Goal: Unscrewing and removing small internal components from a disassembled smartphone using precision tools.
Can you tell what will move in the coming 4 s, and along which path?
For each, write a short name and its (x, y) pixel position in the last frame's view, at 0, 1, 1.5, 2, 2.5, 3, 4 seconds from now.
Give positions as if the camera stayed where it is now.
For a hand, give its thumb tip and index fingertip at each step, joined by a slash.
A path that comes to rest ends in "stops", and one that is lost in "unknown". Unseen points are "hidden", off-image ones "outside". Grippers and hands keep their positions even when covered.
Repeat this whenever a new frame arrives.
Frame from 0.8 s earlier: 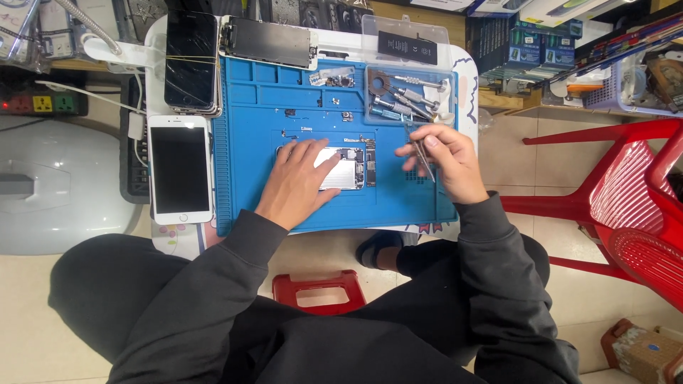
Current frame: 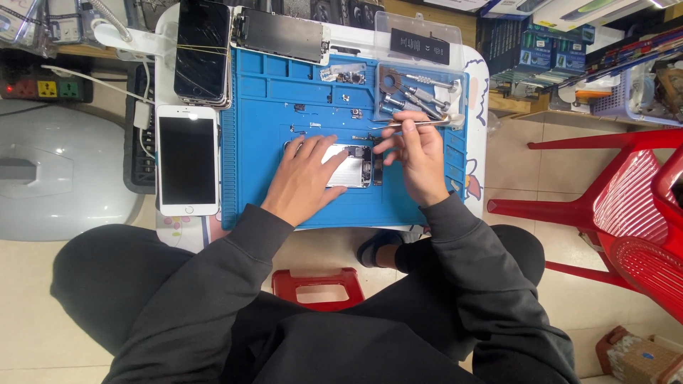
metal tweezers: (412, 124) (396, 140) (390, 141) (372, 145) stops
left hand: (342, 187)/(346, 156) (360, 169)/(362, 168) (344, 151)/(337, 166) (337, 166)/(335, 155) stops
right hand: (408, 121)/(394, 116) (396, 141)/(382, 132) (377, 139)/(376, 138) (360, 143)/(361, 145) stops

